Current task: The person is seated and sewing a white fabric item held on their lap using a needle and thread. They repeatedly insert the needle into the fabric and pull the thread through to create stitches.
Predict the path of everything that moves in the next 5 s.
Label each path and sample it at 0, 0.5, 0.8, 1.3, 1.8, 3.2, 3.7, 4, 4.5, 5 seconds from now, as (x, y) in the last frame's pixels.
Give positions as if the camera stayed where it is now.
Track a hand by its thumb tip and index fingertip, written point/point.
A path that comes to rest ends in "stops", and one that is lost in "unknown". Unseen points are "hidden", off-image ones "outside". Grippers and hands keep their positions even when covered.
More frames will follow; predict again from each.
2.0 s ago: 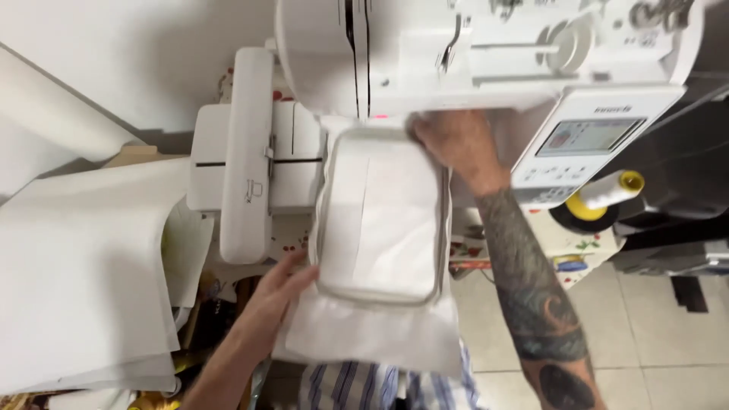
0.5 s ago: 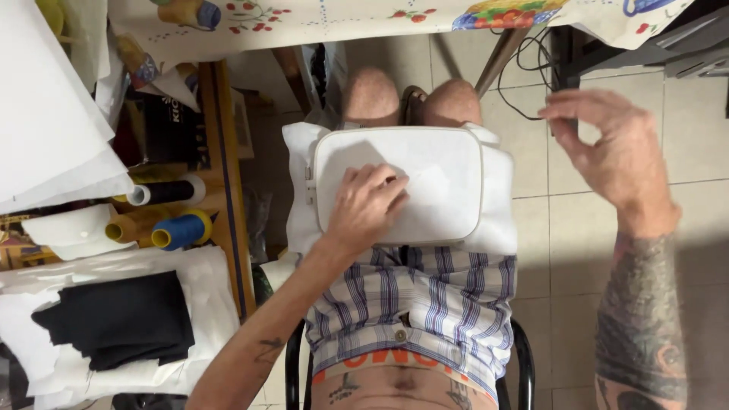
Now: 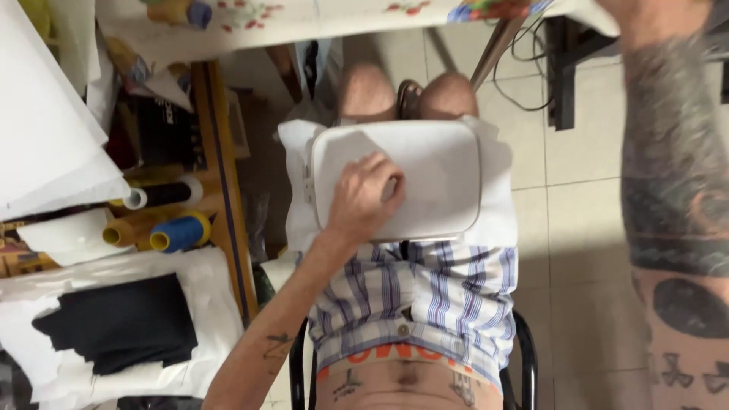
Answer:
metal thread snips: hidden hidden (504, 189) (459, 215) (437, 199) (439, 196) (439, 196) (438, 198) (437, 196) (440, 212)
left hand: (399, 185)/(395, 187) (394, 186)/(418, 179) (396, 181)/(391, 187) (396, 183)/(399, 186) (401, 182)/(397, 184) (401, 179)/(395, 183) (401, 184)/(394, 190) (403, 181)/(396, 186) (401, 180)/(399, 183) (302, 106)/(302, 103)

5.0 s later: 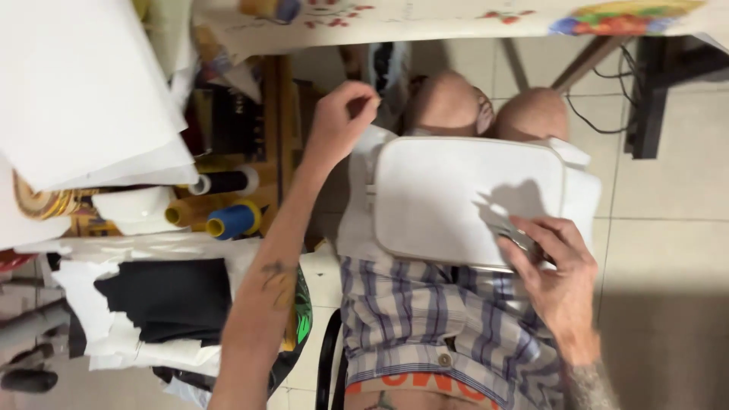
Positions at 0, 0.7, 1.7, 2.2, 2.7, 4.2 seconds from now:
embroidery hoop with white fabric: (469, 203) (469, 203) (472, 197) (504, 188) (504, 179) (487, 216)
metal thread snips: (518, 239) (518, 245) (601, 259) outside (644, 242) (639, 257)
left hand: (378, 103)/(379, 100) (383, 58)/(389, 53) (465, 253)/(482, 249) (506, 233)/(516, 222) (433, 197)/(419, 168) (551, 178)/(543, 182)
right hand: (501, 244)/(515, 220) (501, 254)/(514, 228) (581, 255)/(599, 241) (714, 276)/(721, 261) (577, 220)/(589, 212) (606, 247)/(608, 259)

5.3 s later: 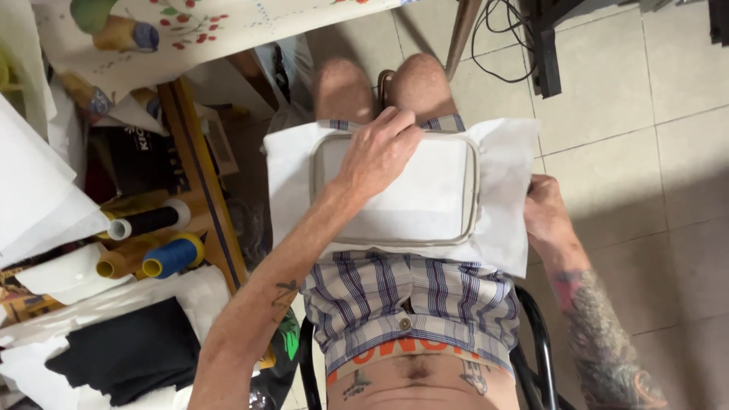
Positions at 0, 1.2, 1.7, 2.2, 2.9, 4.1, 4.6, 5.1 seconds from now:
embroidery hoop with white fabric: (394, 189) (396, 179) (398, 189) (406, 177) (401, 177) stops
metal thread snips: hidden (541, 118) (343, 108) (474, 199) (450, 193) (447, 191) (442, 186) (440, 190)
left hand: (420, 133)/(413, 144) (315, 167)/(319, 169) (399, 262)/(393, 268) (400, 185)/(427, 172) (415, 186)/(418, 181) (413, 180)/(416, 185) stops
right hand: (488, 188)/(489, 189) (489, 142)/(507, 140) (350, 121)/(337, 106) (460, 209)/(456, 178) (445, 202)/(443, 182) (444, 198)/(438, 181) (433, 194)/(426, 180) (435, 196)/(428, 180)

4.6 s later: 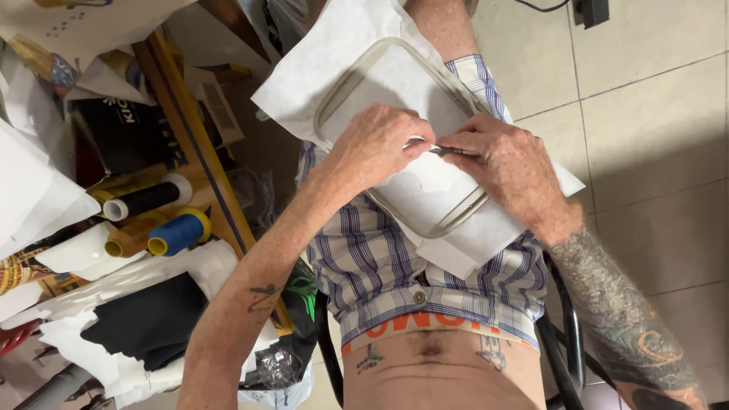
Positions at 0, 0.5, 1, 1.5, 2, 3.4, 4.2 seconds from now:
metal thread snips: (457, 150) (454, 155) (453, 153) (450, 152) (445, 153) (433, 151) (482, 124)
left hand: (423, 143)/(429, 150) (423, 144)/(428, 147) (424, 142)/(428, 145) (419, 145)/(421, 148) (422, 145)/(425, 147) (405, 167)/(414, 165) (400, 180)/(393, 160)
right hand: (446, 160)/(437, 144) (448, 163)/(439, 144) (442, 159)/(430, 144) (445, 161)/(433, 145) (439, 162)/(428, 149) (438, 159)/(417, 147) (468, 149)/(450, 125)

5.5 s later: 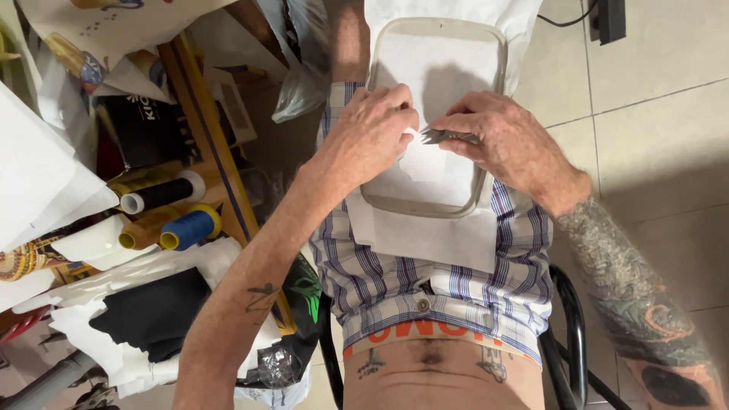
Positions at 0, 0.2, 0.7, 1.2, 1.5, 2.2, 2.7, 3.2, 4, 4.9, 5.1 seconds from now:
embroidery hoop with white fabric: (433, 118) (432, 118) (434, 118) (434, 117) (435, 117) (433, 116) (428, 117) (428, 117) (428, 124) (440, 151) (441, 146)
metal thread snips: (449, 137) (447, 136) (447, 133) (437, 135) (441, 136) (431, 138) (431, 122) (337, 228) (524, 85) (457, 163) (432, 156)
white fabric scrap: (408, 134) (411, 133) (411, 131) (410, 131) (408, 132) (400, 130) (362, 138) (259, 253) (180, 324) stops
left hand: (410, 136)/(412, 125) (410, 132)/(412, 125) (406, 128)/(414, 126) (407, 133)/(415, 128) (405, 133)/(414, 126) (400, 131)/(409, 125) (343, 139)/(328, 80) (174, 333)/(152, 313) (336, 236)/(305, 201) (387, 173)/(391, 140) (386, 168)/(390, 146)
right hand: (445, 153)/(433, 124) (438, 149)/(428, 127) (443, 141)/(431, 131) (430, 143)/(419, 132) (436, 142)/(420, 133) (426, 146)/(414, 138) (424, 147)/(420, 121) (312, 247)/(314, 240) (485, 93)/(516, 81) (441, 174)/(442, 143) (423, 170)/(432, 145)

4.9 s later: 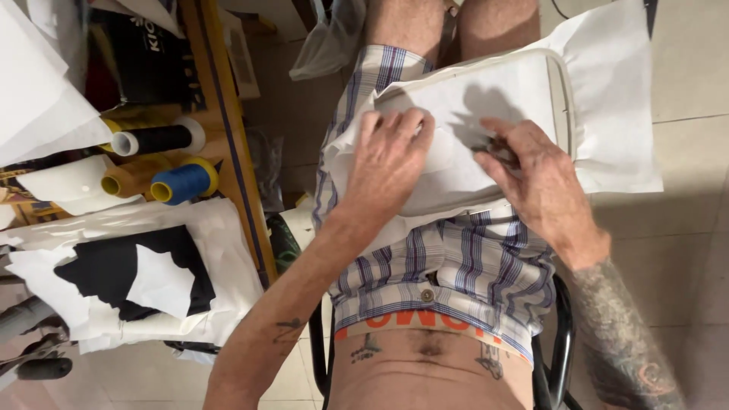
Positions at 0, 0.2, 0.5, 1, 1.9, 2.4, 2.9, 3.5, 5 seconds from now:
metal thread snips: (499, 150) (472, 140) (475, 139) (468, 140) (477, 141) (474, 140) (473, 140) (472, 140) (463, 136)
left hand: (413, 151)/(425, 116) (413, 146)/(423, 122) (420, 128)/(425, 131) (421, 123)/(425, 127) (423, 125)/(426, 131) (428, 119)/(429, 127) (424, 122)/(428, 126) (424, 123)/(426, 126) (420, 123)/(421, 130)
right hand: (481, 159)/(485, 126) (459, 153)/(473, 127) (456, 148)/(470, 128) (453, 141)/(459, 124) (465, 144)/(464, 126) (459, 140)/(459, 125) (454, 137)/(456, 124) (455, 138)/(457, 124) (447, 138)/(447, 123)

